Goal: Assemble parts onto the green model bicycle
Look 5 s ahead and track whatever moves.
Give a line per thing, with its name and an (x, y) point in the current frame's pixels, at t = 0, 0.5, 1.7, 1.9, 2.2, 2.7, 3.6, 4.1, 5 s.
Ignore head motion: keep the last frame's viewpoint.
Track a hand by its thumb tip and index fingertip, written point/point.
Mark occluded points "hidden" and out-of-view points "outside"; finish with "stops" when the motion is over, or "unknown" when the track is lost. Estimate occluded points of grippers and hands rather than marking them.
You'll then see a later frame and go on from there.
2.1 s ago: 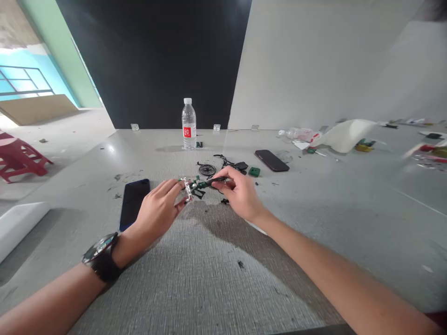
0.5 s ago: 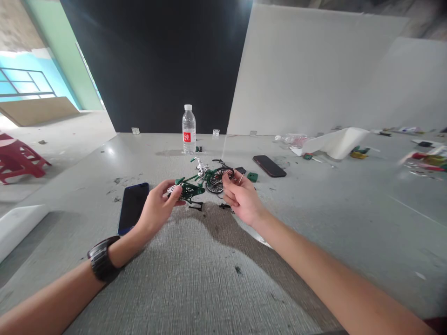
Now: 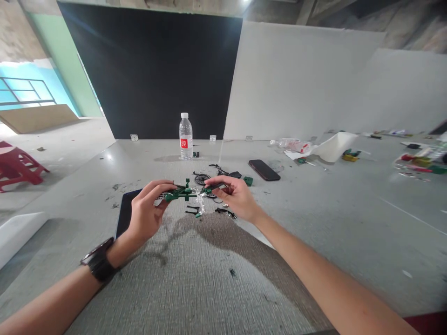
green model bicycle: (191, 194) (188, 203) (188, 200) stops
left hand: (168, 195)/(176, 189) (167, 199)/(181, 194) (165, 197)/(179, 190) (165, 198)/(179, 192) (165, 198)/(180, 192) (164, 198)/(180, 193) (167, 199)/(179, 193) (164, 198)/(180, 194) (173, 203)/(180, 189)
right hand: (211, 189)/(204, 184) (214, 201)/(202, 201) (213, 197)/(201, 195) (218, 198)/(202, 196) (219, 198)/(202, 197) (217, 198)/(202, 197) (219, 196)/(202, 197) (217, 198)/(201, 198) (229, 190)/(206, 187)

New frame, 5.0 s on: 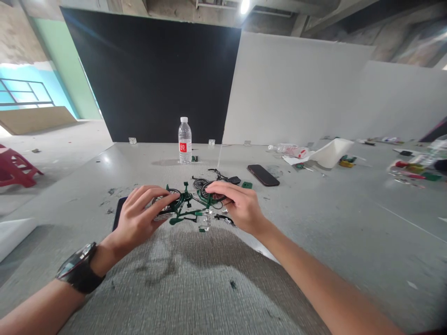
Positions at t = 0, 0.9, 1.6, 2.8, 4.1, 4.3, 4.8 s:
green model bicycle: (189, 206) (191, 212) (191, 212) (189, 208) (186, 194) stops
left hand: (171, 209)/(179, 195) (178, 223)/(191, 194) (173, 223)/(192, 194) (175, 217)/(185, 190) (170, 192)/(167, 191) (169, 191)/(169, 188) (181, 202)/(180, 191)
right hand: (229, 196)/(205, 193) (225, 198)/(202, 193) (225, 196)/(201, 192) (213, 199)/(201, 195) (199, 211)/(200, 207) (200, 204)/(201, 203) (199, 202)/(200, 202)

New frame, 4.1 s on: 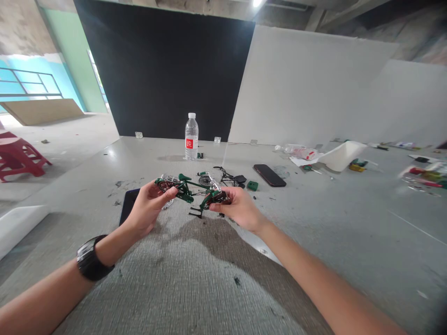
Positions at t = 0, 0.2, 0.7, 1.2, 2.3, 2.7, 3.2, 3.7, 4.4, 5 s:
green model bicycle: (193, 191) (193, 190) (191, 191) (190, 188) (188, 188) (188, 188) (188, 190) (185, 191) (181, 189) (184, 186)
left hand: (178, 187)/(175, 187) (177, 187)/(176, 184) (188, 198)/(187, 188) (189, 198)/(191, 200) (194, 205)/(188, 197) (194, 207)/(188, 196) (194, 205)/(188, 198) (192, 204)/(186, 197) (190, 201)/(182, 196) (191, 202)/(179, 195)
right hand: (206, 208)/(207, 204) (208, 201)/(208, 200) (207, 199)/(207, 199) (202, 201)/(204, 203) (196, 207)/(196, 206) (195, 208)/(194, 205) (197, 206)/(198, 203) (197, 208)/(207, 193) (207, 207)/(199, 211) (204, 211)/(196, 213)

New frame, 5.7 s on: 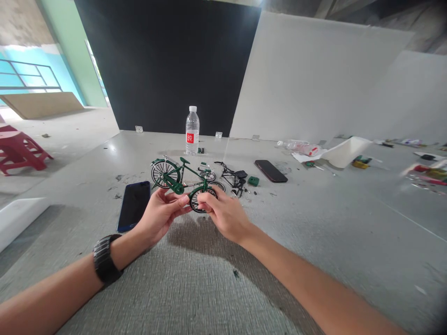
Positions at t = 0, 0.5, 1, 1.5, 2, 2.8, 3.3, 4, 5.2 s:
green model bicycle: (185, 181) (186, 181) (189, 180) (189, 181) (190, 181) (190, 182) (191, 184) (192, 185) (193, 188)
left hand: (190, 197)/(178, 191) (190, 198)/(178, 190) (191, 199)/(178, 190) (190, 199)/(178, 191) (191, 199)/(180, 189) (192, 199)/(182, 190) (193, 199)/(185, 190) (195, 200)/(185, 195) (197, 201)/(189, 196)
right hand: (203, 204)/(197, 203) (202, 204)/(198, 203) (200, 203)/(200, 202) (199, 204)/(199, 204) (200, 204)/(201, 203) (199, 205)/(202, 184) (199, 206)/(199, 189) (198, 207)/(200, 186) (196, 209)/(203, 171)

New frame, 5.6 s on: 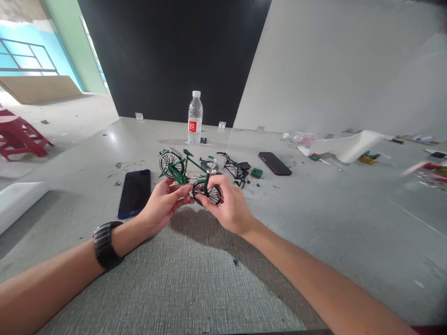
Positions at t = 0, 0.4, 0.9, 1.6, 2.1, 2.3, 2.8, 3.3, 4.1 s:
green model bicycle: (190, 173) (189, 172) (194, 168) (186, 139) (183, 142) (182, 145) (180, 148) (180, 148) (181, 151)
left hand: (194, 185)/(186, 183) (194, 184)/(184, 181) (184, 169)/(181, 178) (173, 141)/(171, 147) (175, 145)/(167, 148) (173, 145)/(167, 149) (172, 150)/(167, 151) (172, 152)/(163, 145) (174, 155)/(172, 146)
right hand: (200, 197)/(207, 188) (199, 191)/(206, 173) (205, 183)/(210, 166) (197, 150)/(200, 136) (193, 154)/(193, 145) (192, 155)/(194, 151) (191, 153)/(194, 147) (191, 154)/(196, 148) (193, 157)/(194, 152)

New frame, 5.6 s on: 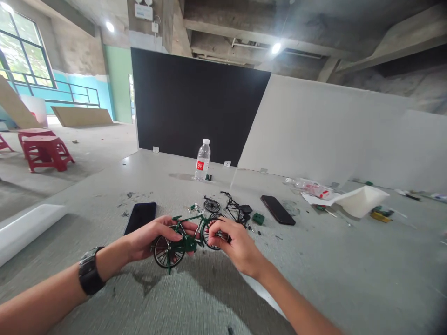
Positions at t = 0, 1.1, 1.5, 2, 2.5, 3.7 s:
green model bicycle: (189, 237) (192, 236) (192, 235) (191, 234) (192, 235) (195, 230)
left hand: (182, 239)/(198, 228) (185, 240)/(198, 225) (185, 240)/(200, 223) (185, 240)/(199, 222) (183, 242)/(197, 222) (189, 226)/(195, 225)
right hand: (208, 236)/(211, 242) (212, 229)/(212, 235) (214, 227)/(214, 234) (213, 226)/(215, 234) (215, 225)/(217, 233) (210, 227)/(212, 217)

